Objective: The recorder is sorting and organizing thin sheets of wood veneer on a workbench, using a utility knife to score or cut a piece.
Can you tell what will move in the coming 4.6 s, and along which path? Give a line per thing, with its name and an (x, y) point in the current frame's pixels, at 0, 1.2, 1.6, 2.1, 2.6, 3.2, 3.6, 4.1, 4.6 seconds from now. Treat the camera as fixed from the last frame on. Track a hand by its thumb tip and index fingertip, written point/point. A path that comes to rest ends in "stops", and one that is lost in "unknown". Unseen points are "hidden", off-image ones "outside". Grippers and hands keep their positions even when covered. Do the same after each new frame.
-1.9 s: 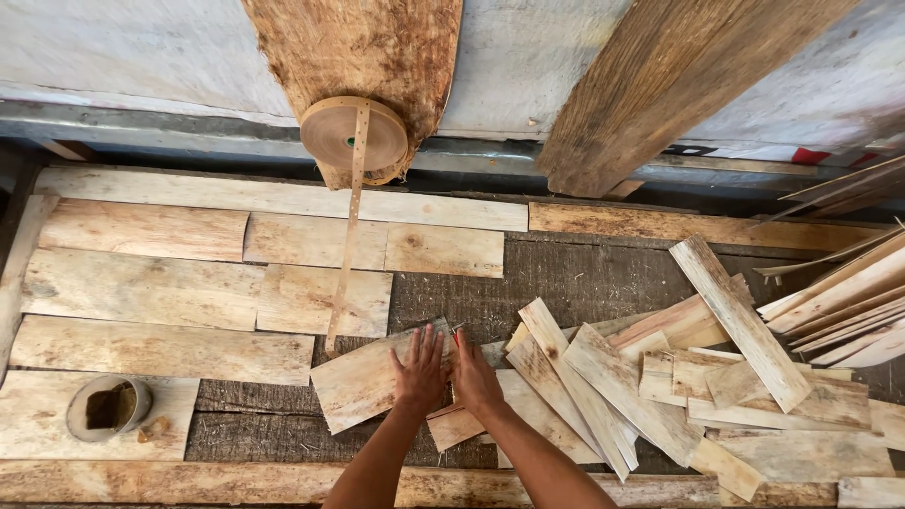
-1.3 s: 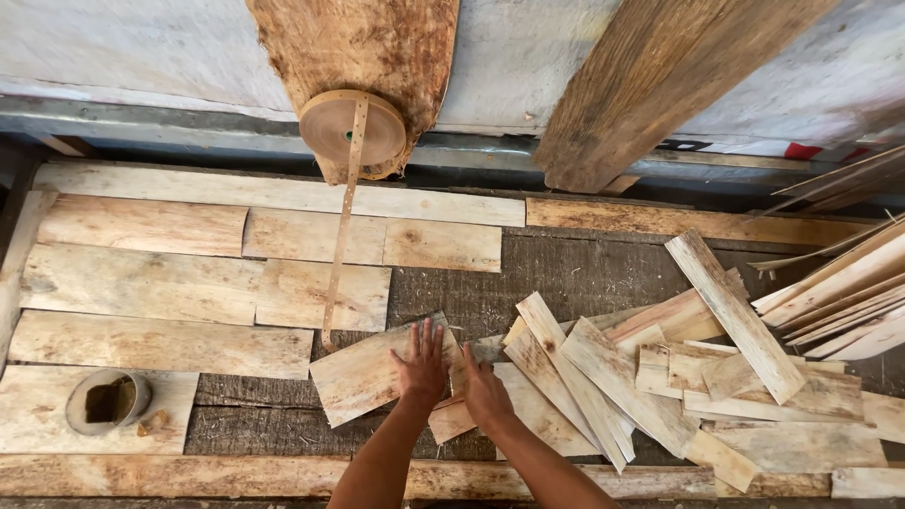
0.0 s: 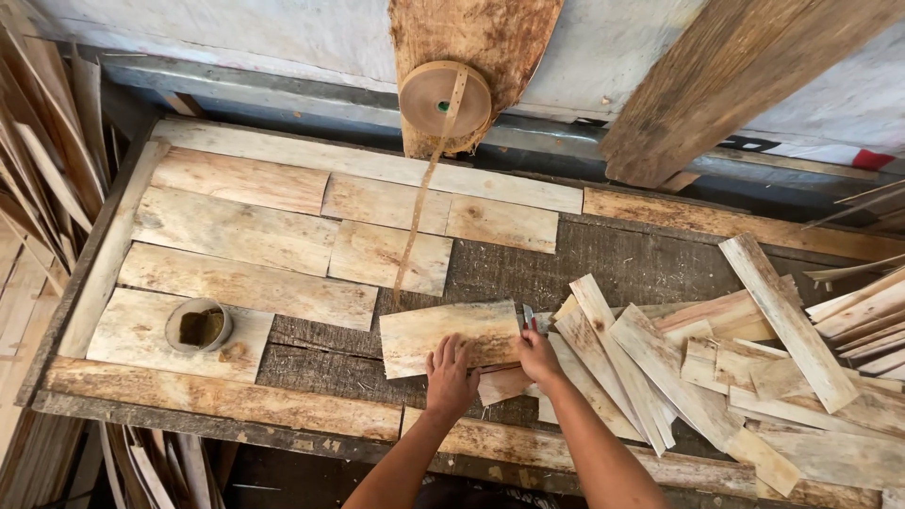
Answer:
mottled brown-streaked veneer sheet: (450, 338) (436, 406) (391, 388) (338, 363) (328, 361) (362, 356) (474, 332) (534, 284) (534, 284)
wide pale veneer sheet: (583, 389) (583, 389) (583, 389) (583, 389) (583, 389) (583, 389) (583, 389) (557, 395) (577, 376)
red utility knife: (530, 324) (514, 339) stops
left hand: (478, 370)/(469, 341) (461, 457)/(464, 375) (409, 444)/(409, 359) (328, 396)/(318, 343) (321, 391)/(313, 345) (345, 380)/(328, 337) (442, 372)/(437, 333) (491, 404)/(497, 385) (514, 381)/(509, 339)
right hand: (517, 334)/(518, 333) (512, 410)/(508, 406) (463, 394)/(464, 397) (405, 376)/(407, 377) (394, 374)/(402, 368) (433, 371)/(437, 366) (531, 378)/(535, 373) (532, 420)/(545, 381) (544, 382)/(544, 368)

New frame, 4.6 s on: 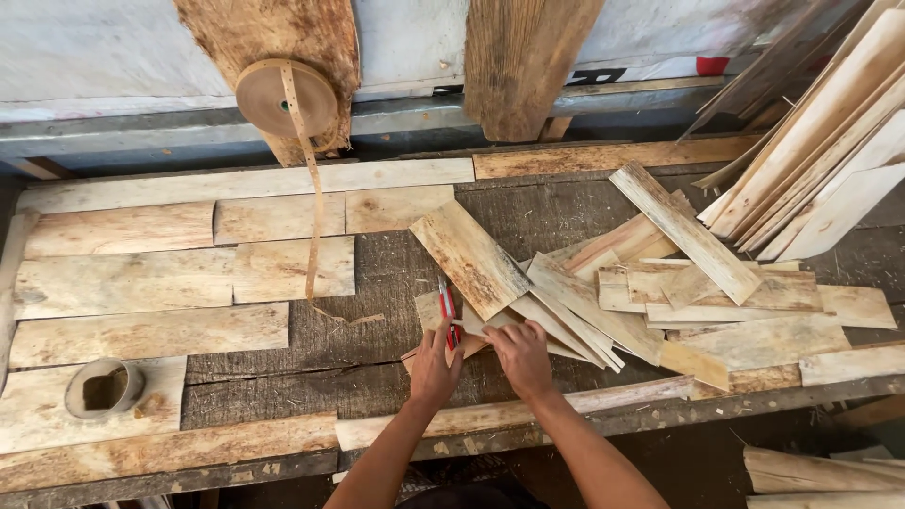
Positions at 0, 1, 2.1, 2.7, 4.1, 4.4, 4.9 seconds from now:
wide pale veneer sheet: (518, 331) (439, 343) (331, 362) (335, 358) (327, 361) stops
red utility knife: (448, 311) (448, 311) (448, 311) (441, 303) (399, 340) (392, 337) (397, 347)
left hand: (460, 352)/(446, 314) (397, 355)/(405, 361) (365, 390)/(360, 353) (376, 379)/(372, 346) (386, 380)/(384, 341) stops
right hand: (489, 345)/(486, 332) (462, 283)/(466, 274) (423, 350)/(424, 358) (447, 328)/(451, 293) (424, 366)/(403, 327) (401, 358)/(397, 325) (408, 365)/(403, 335)

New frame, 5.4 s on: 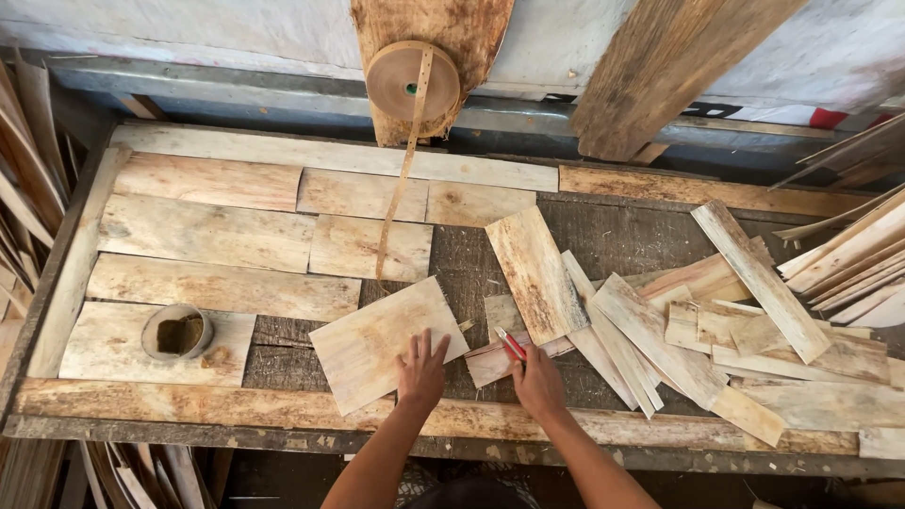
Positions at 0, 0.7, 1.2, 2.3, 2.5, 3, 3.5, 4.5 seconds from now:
wide pale veneer sheet: (387, 344) (382, 343) (392, 342) (389, 354) (397, 364) (394, 364) (355, 351) (344, 339)
red utility knife: (513, 345) (527, 354) (527, 354) (522, 347) (524, 349) (499, 352) (438, 336) (427, 326)
left hand: (440, 371)/(445, 334) (336, 359)/(304, 341) (317, 360)/(307, 351) (314, 351)/(319, 348) (322, 352)/(330, 351) (320, 350)/(325, 348) (275, 341)/(281, 333) (264, 372)/(261, 359)
right hand: (513, 361)/(523, 357) (466, 334)/(468, 334) (471, 328)/(476, 330) (528, 363)/(533, 337) (531, 367)/(540, 347) (487, 351)/(490, 351) (424, 347)/(426, 349) (413, 336)/(418, 340)

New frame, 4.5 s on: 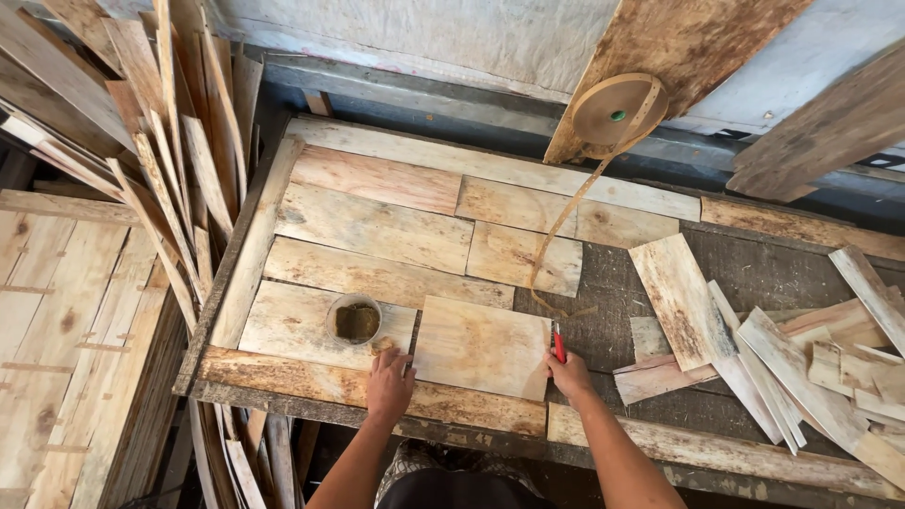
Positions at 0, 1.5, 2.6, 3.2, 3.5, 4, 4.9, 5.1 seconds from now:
red utility knife: (559, 345) (551, 349) (543, 351) (539, 350) (540, 351) (540, 352) (548, 352) (547, 349)
left hand: (413, 371)/(409, 357) (409, 365)/(410, 355) (398, 370)/(419, 349) (420, 374)/(419, 347) (412, 381)/(419, 353) (438, 375)/(436, 339) stops

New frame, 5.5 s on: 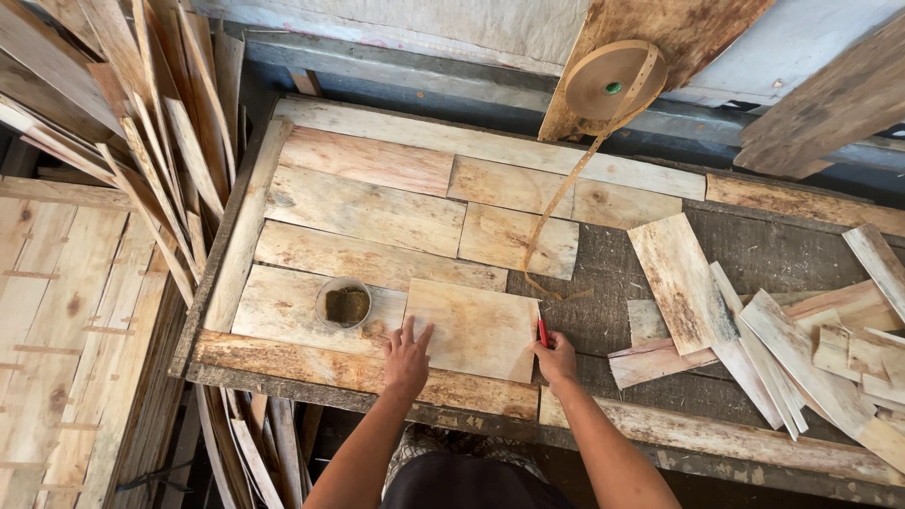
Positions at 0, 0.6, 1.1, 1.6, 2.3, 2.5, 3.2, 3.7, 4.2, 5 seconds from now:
red utility knife: (543, 331) (542, 333) (539, 329) (474, 334) (525, 297) (526, 299) (522, 360) (530, 318) (525, 309) (442, 306)
left hand: (426, 359)/(430, 323) (435, 366)/(433, 313) (435, 364)/(432, 307) (436, 366)/(432, 310) (436, 359)/(436, 305) (440, 361)/(436, 305) (445, 366)/(436, 304) (443, 370)/(437, 307) (432, 356)/(433, 308) (435, 362)/(436, 313)
right hand: (531, 340)/(541, 334) (531, 342)/(542, 335) (533, 338)/(540, 331) (470, 349)/(481, 337) (528, 315)/(538, 300) (529, 317)/(540, 300) (526, 373)/(537, 369) (532, 332)/(541, 315) (527, 325)/(538, 302) (452, 320)/(445, 294)

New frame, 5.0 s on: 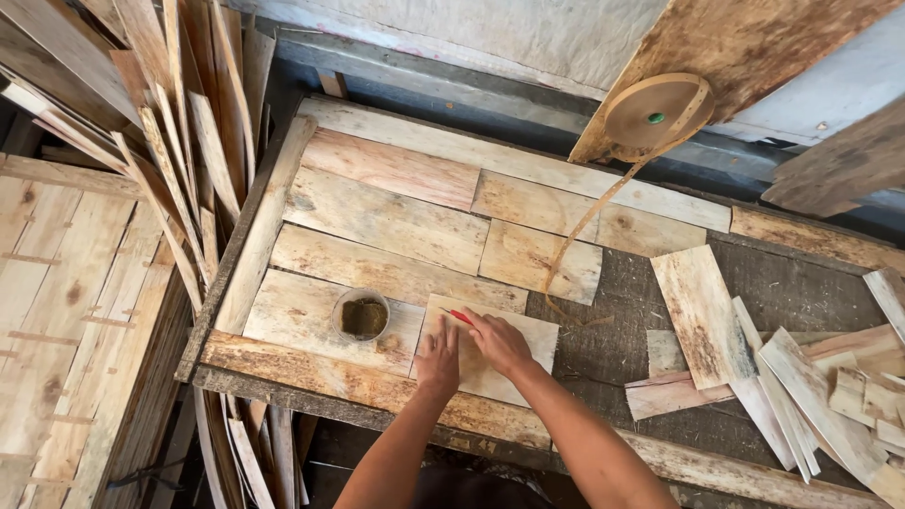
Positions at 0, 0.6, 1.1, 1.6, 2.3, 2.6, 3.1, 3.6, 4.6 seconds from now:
wide pale veneer sheet: (485, 351) (482, 351) (482, 351) (482, 350) (484, 349) (484, 344) (487, 326) (489, 320) (581, 351)
red utility knife: (461, 317) (447, 316) (446, 316) (442, 314) (443, 315) (448, 311) (500, 272) (516, 273) (627, 321)
left hand: (449, 372)/(453, 323) (447, 373)/(450, 324) (448, 371)/(450, 324) (448, 371)/(450, 324) (447, 369)/(450, 324) (462, 373)/(452, 322) (450, 331)/(408, 308) (448, 319)/(449, 308) (542, 331)/(546, 322)
right hand: (471, 332)/(465, 305) (458, 331)/(448, 304) (456, 331)/(448, 305) (457, 330)/(446, 306) (472, 326)/(447, 305) (462, 325)/(453, 303) (499, 288)/(507, 262) (508, 288)/(526, 264) (621, 328)/(635, 315)

